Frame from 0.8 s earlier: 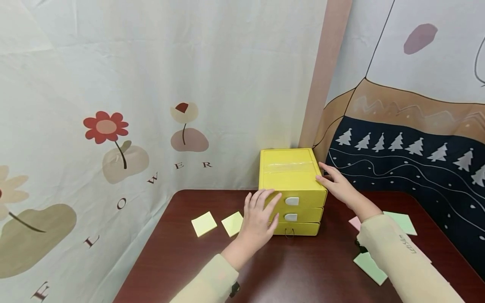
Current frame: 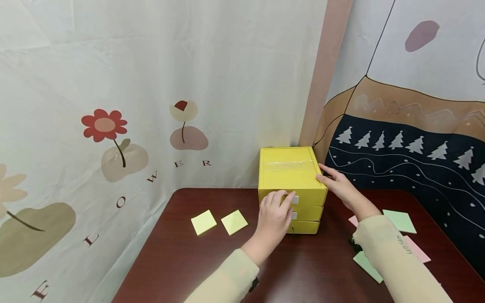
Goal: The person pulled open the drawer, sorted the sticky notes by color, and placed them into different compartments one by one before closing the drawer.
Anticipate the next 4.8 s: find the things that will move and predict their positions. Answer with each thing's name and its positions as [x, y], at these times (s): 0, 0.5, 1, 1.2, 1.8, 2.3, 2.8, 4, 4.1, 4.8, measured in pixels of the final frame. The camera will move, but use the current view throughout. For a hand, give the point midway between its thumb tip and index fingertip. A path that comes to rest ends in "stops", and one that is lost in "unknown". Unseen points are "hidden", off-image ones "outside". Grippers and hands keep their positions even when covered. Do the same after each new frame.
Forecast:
yellow drawer with white handle: [294, 196] [294, 196] [295, 196] [295, 198] [294, 199] [294, 200] [295, 200] [295, 205] stops
left hand: [287, 201] [287, 199] [287, 200] [287, 202] [288, 203] [287, 204] [287, 205] [288, 212] stops

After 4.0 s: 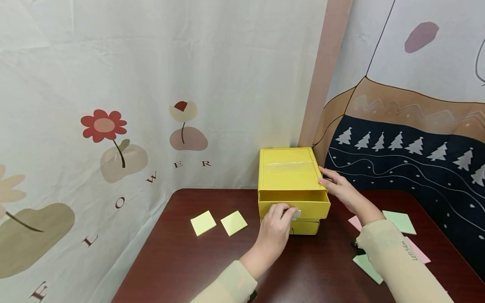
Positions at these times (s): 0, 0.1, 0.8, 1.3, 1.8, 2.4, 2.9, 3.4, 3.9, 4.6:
left hand: [288, 213] [288, 214] [289, 216] [288, 217] [288, 219] [288, 220] [288, 221] [289, 222] [290, 225] [283, 224]

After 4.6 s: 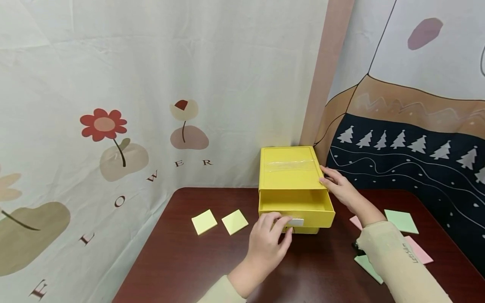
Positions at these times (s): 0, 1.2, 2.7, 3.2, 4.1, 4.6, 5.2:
left hand: [284, 224] [228, 214] [229, 217] [229, 222] [230, 220] [227, 216] [227, 214]

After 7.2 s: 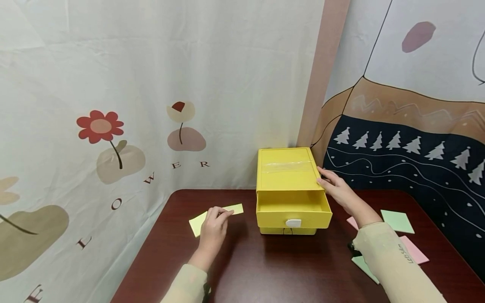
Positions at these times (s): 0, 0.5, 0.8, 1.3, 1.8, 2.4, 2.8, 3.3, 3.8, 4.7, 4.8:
yellow sticky note pad: [233, 210] [235, 204] [236, 202] [238, 199] [243, 198] [255, 199] [264, 201] [274, 201] [279, 201] [284, 201] [284, 201]
left hand: [222, 213] [223, 209] [223, 207] [226, 206] [232, 206] [243, 208] [252, 209] [261, 206] [266, 201] [272, 198] [273, 199]

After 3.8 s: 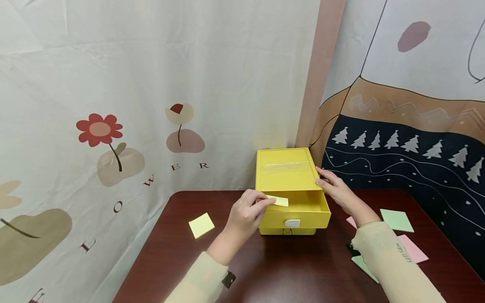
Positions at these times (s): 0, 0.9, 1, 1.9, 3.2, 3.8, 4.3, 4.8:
left hand: [264, 202] [271, 199] [271, 199] [269, 202] [266, 199] [255, 192] [240, 190] [226, 197]

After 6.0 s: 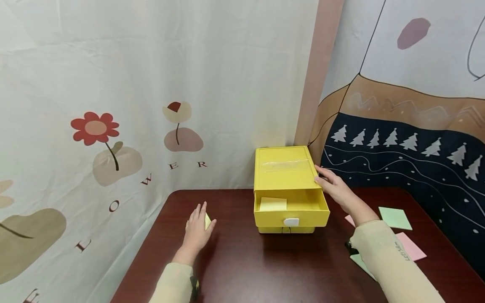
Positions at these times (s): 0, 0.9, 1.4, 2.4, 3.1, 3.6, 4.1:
left hand: [203, 212] [190, 222] [189, 224] [194, 225] [192, 220] stops

